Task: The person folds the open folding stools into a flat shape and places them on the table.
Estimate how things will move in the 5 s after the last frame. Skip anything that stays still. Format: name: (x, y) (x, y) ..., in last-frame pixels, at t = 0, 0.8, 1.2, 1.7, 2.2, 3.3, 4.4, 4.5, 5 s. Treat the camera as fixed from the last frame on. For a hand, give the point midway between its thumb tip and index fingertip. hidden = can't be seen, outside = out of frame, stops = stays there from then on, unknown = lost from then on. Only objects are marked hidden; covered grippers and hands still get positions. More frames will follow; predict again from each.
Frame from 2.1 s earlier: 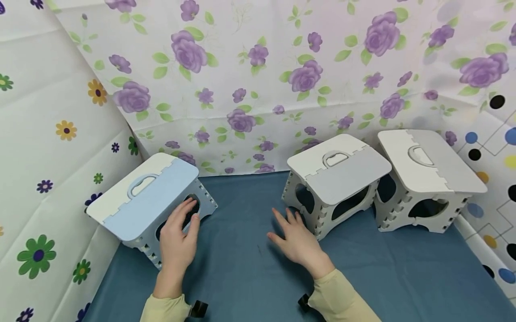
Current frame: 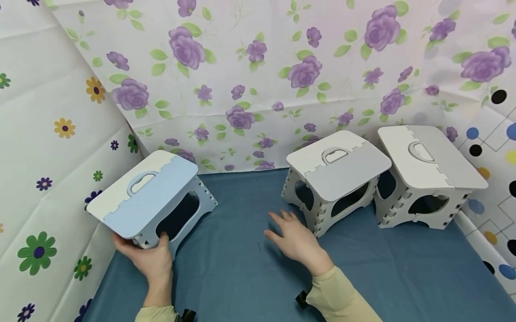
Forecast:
blue and white folding stool: (152, 205) (152, 205) (152, 205) (155, 204) (160, 205) (202, 203) (221, 207) (222, 205) (224, 202)
left hand: (139, 227) (144, 231) (146, 230) (148, 230) (150, 229) (181, 226) (200, 223) (202, 221) (206, 228)
right hand: (264, 220) (263, 222) (264, 221) (264, 222) (264, 222) (268, 215) (260, 233) (260, 230) (262, 225)

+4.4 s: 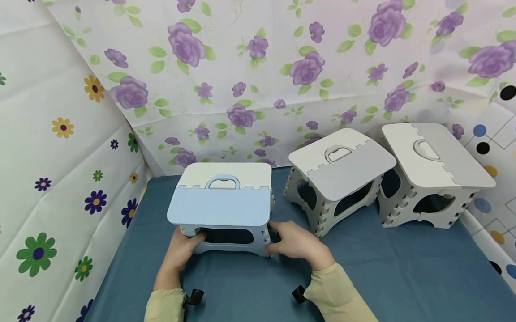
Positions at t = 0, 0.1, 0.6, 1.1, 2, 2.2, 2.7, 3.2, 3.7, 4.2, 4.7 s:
left hand: (201, 222) (203, 221) (207, 228) stops

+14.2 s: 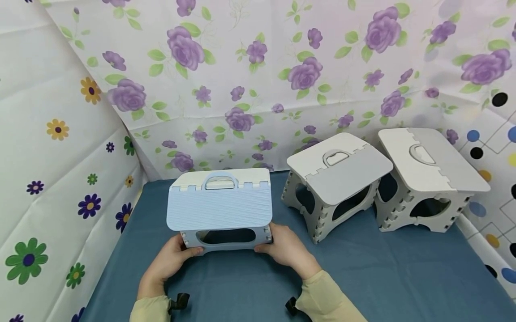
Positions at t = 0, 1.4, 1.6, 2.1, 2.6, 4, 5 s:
left hand: (203, 239) (203, 238) (202, 237) (202, 236) (202, 235) (205, 237) (201, 228)

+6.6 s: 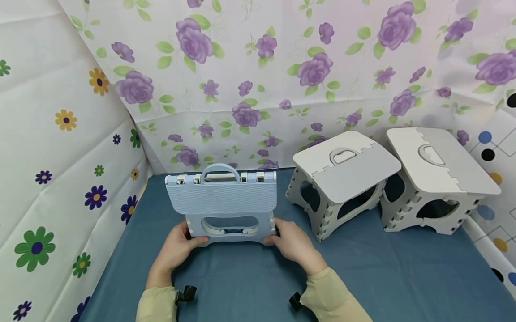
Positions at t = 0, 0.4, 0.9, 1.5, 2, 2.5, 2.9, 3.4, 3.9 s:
blue and white folding stool: (225, 207) (225, 201) (223, 201) (216, 209) (206, 211) (198, 210) (194, 212) stops
left hand: (205, 228) (202, 226) (197, 227) (184, 229) (171, 227) (161, 225) stops
right hand: (261, 230) (260, 229) (255, 229) (245, 241) (233, 241) (225, 240) (221, 240) (218, 239) (219, 236)

